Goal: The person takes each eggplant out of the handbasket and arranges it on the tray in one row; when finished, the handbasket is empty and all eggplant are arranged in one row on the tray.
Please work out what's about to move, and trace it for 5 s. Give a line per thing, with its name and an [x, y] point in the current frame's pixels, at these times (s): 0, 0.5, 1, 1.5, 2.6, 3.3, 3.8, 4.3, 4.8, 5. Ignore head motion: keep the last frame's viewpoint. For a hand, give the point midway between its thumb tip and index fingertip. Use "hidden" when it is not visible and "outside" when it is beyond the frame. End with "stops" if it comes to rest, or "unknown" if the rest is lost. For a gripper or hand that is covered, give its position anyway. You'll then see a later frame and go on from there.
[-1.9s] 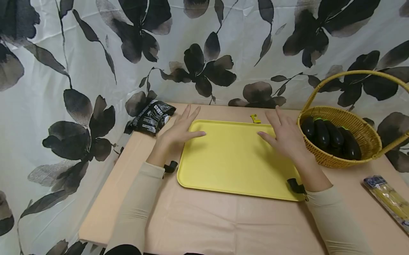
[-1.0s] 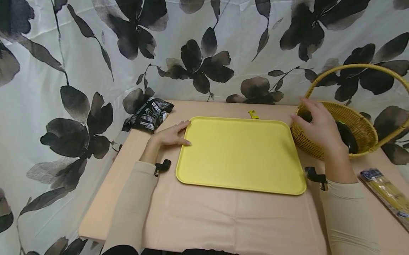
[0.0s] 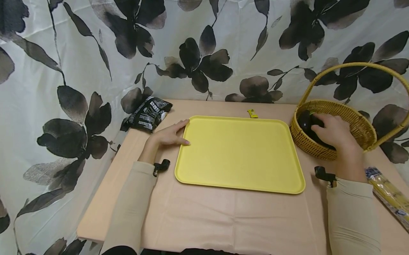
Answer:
dark purple eggplant with green stem: [318, 125] [319, 124] [320, 124] [319, 122] [320, 112] [296, 114] [267, 124] [247, 128] [228, 135] [226, 137]
right hand: [314, 118] [312, 123] [315, 121] [317, 119] [323, 113] [303, 115] [270, 124] [248, 129] [227, 135] [224, 137]

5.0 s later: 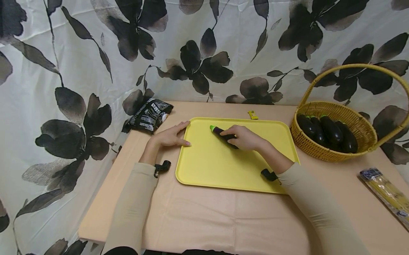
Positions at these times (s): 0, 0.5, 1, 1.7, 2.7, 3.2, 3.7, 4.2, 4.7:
dark purple eggplant with green stem: [226, 138] [222, 142] [211, 143] [205, 143] stops
right hand: [224, 138] [215, 144] [204, 144] [199, 143] [203, 140] [228, 129] [259, 112] [280, 104] [298, 104]

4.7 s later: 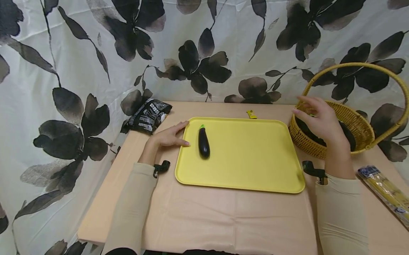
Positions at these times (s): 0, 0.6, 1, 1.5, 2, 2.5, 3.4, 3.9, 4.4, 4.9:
dark purple eggplant with green stem: [303, 125] [303, 125] [304, 123] [305, 124] [304, 124] [306, 121] [302, 117] [279, 114] [262, 119] [247, 125]
right hand: [296, 102] [300, 114] [299, 118] [300, 118] [301, 120] [304, 118] [297, 115] [275, 111] [257, 117] [243, 125]

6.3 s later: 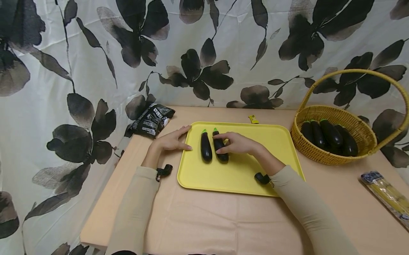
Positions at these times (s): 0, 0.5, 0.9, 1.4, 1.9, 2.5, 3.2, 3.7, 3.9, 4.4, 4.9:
right hand: [214, 145] [212, 144] [211, 144] [214, 141] [234, 125] [261, 115] [287, 107] [302, 105] [307, 106] [320, 109] [323, 118]

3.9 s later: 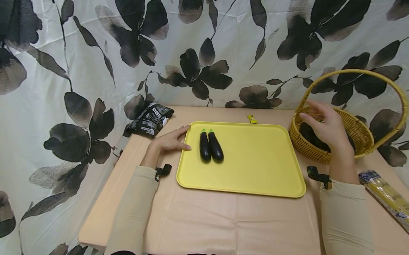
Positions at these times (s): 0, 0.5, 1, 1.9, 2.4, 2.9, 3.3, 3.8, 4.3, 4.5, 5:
dark purple eggplant with green stem: [329, 132] [329, 132] [329, 132] [327, 129] [327, 123] [326, 116] [326, 113] [318, 109] [302, 106] [289, 110] [266, 119]
right hand: [306, 106] [319, 109] [322, 118] [323, 123] [324, 117] [326, 111] [326, 108] [319, 106] [298, 105] [286, 108] [262, 118]

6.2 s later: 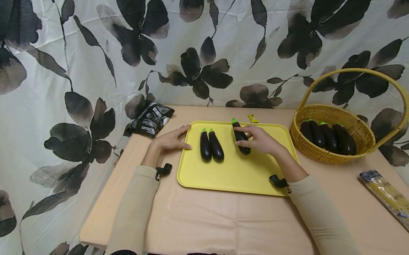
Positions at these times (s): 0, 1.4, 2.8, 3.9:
dark purple eggplant with green stem: [241, 137] [228, 146] [224, 147] [224, 147]
right hand: [235, 136] [223, 144] [225, 140] [270, 109]

